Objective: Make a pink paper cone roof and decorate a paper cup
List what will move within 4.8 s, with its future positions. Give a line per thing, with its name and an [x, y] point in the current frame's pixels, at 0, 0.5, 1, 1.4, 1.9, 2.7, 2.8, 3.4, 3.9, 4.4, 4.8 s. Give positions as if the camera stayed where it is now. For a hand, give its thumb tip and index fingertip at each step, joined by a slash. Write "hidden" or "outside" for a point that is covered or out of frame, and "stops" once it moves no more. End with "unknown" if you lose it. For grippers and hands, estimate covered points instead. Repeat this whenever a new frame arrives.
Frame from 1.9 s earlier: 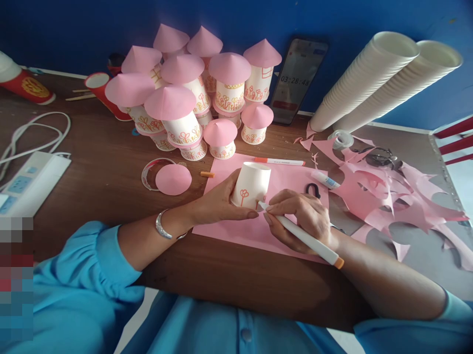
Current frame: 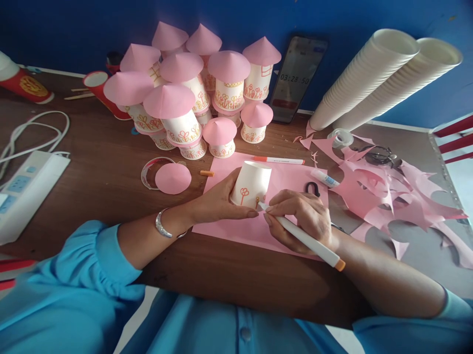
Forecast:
white marker with orange end: [302, 235] [301, 234] [302, 233] [302, 233] [304, 235] [304, 235] [302, 235] [303, 236] [301, 238] [311, 216] [297, 208]
left hand: [262, 215]/[259, 179] [263, 216]/[257, 180] [262, 216]/[258, 179] [262, 218]/[258, 180] [262, 217]/[258, 179] [261, 215]/[257, 180] [261, 215]/[257, 179] [259, 215]/[256, 181] [262, 215]/[256, 180] [252, 214]/[257, 176] [250, 209]/[262, 177]
right hand: [268, 212]/[270, 218] [267, 210]/[270, 217] [268, 209]/[272, 217] [269, 209]/[274, 217] [270, 208]/[275, 218] [271, 206]/[275, 215] [270, 207]/[274, 216] [270, 207]/[275, 216] [269, 209]/[271, 219] [282, 196]/[280, 194] [259, 204]/[272, 195]

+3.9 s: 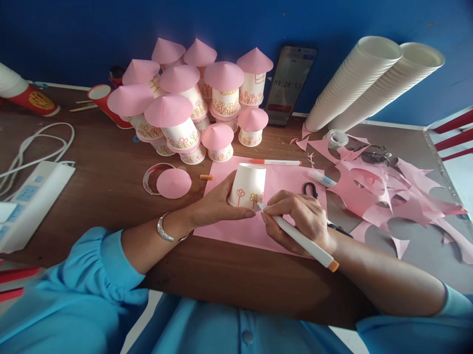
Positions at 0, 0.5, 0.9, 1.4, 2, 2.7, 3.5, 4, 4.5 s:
white marker with orange end: [298, 237] [307, 215] [294, 208] [312, 237] [299, 237] [297, 237] [297, 235] [298, 236] [300, 239]
left hand: [260, 216]/[254, 182] [250, 215]/[255, 179] [248, 211]/[259, 179] [252, 214]/[255, 180] [258, 213]/[254, 187] stops
right hand: [266, 209]/[268, 220] [278, 197]/[276, 195] [257, 206]/[269, 196] [281, 222]/[266, 204] [272, 215]/[270, 219] [271, 214]/[269, 218] [272, 213]/[269, 215] [272, 214]/[269, 218] [273, 215]/[269, 219]

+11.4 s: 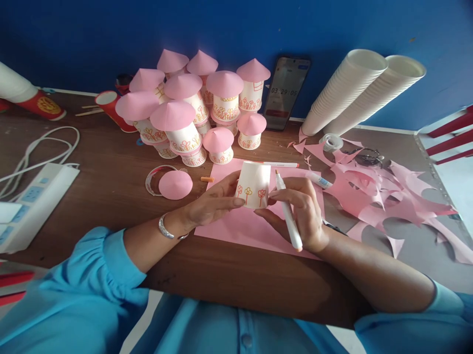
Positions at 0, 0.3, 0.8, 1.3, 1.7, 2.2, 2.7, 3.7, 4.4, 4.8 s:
white marker with orange end: [288, 210] [275, 219] [304, 235] [299, 234] stops
left hand: [246, 203]/[259, 177] [258, 221]/[259, 182] [248, 207]/[255, 185] [246, 209]/[256, 188] [247, 210]/[257, 189] [246, 210]/[258, 188] [246, 210]/[256, 188] [251, 212]/[259, 193] stops
right hand: [260, 208]/[268, 196] [259, 215]/[258, 206] [274, 214]/[272, 211] [268, 213]/[268, 217] stops

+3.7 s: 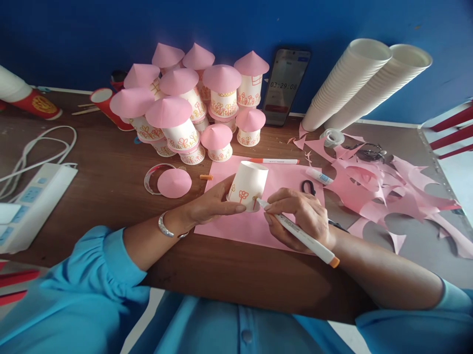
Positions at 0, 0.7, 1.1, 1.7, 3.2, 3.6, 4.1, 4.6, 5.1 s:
white marker with orange end: [298, 232] [298, 233] [300, 232] [300, 234] [288, 210] [286, 217] [299, 229] [294, 236] [290, 234]
left hand: [250, 209]/[259, 190] [250, 211]/[259, 190] [248, 210]/[257, 188] [246, 210]/[257, 189] [241, 199]/[257, 183] [250, 206]/[258, 181] stops
right hand: [267, 210]/[268, 216] [269, 210]/[268, 216] [270, 208]/[269, 214] [270, 209]/[268, 213] [257, 208]/[269, 196] [261, 209]/[266, 206] [272, 227]/[262, 201] [267, 215]/[267, 219] [265, 214]/[262, 218]

